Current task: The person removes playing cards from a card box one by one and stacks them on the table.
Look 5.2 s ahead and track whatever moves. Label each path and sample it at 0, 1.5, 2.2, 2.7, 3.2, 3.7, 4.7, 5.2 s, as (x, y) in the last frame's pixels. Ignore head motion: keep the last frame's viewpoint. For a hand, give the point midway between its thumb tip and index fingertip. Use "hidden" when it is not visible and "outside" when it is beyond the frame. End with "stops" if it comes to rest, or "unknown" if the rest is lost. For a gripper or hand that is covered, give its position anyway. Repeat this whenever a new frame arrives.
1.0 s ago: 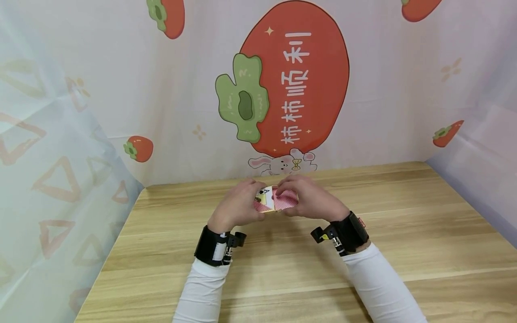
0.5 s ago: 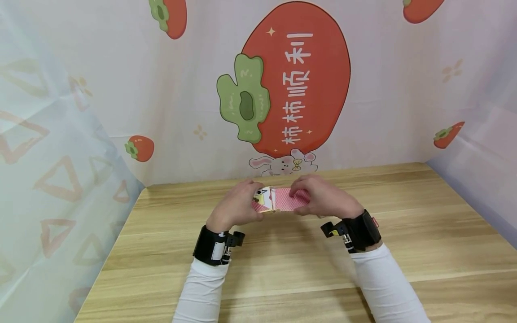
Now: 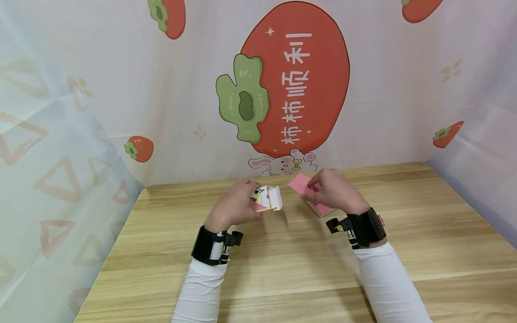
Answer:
red-backed playing card: (304, 187) (315, 197) (316, 198) (318, 197) (316, 197) (319, 204) stops
left hand: (256, 203) (258, 203) (259, 204) (260, 204) (260, 205) (260, 204) (268, 202) (267, 202)
right hand: (302, 195) (314, 205) (314, 205) (314, 204) (315, 200) (306, 189) (279, 201) (279, 192)

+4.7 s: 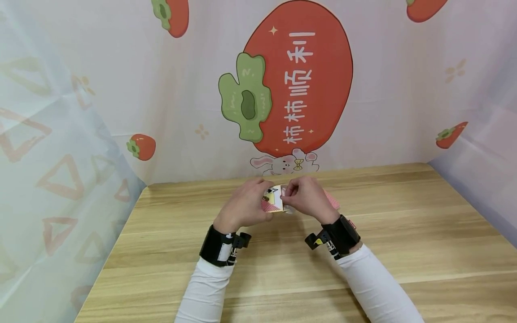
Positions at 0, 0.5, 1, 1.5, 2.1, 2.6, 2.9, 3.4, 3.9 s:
red-backed playing card: (283, 196) (285, 197) (287, 196) (289, 197) (311, 185) (319, 190) (317, 193) stops
left hand: (270, 202) (269, 201) (266, 201) (264, 201) (260, 198) stops
right hand: (281, 200) (281, 191) (285, 192) (284, 208) (309, 194) (318, 197) (314, 201) stops

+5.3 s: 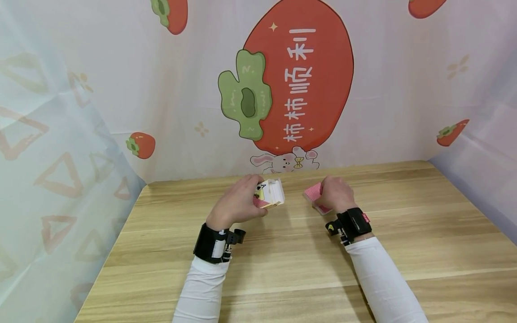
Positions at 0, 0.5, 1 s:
right hand: (314, 201) (315, 196) (311, 187)

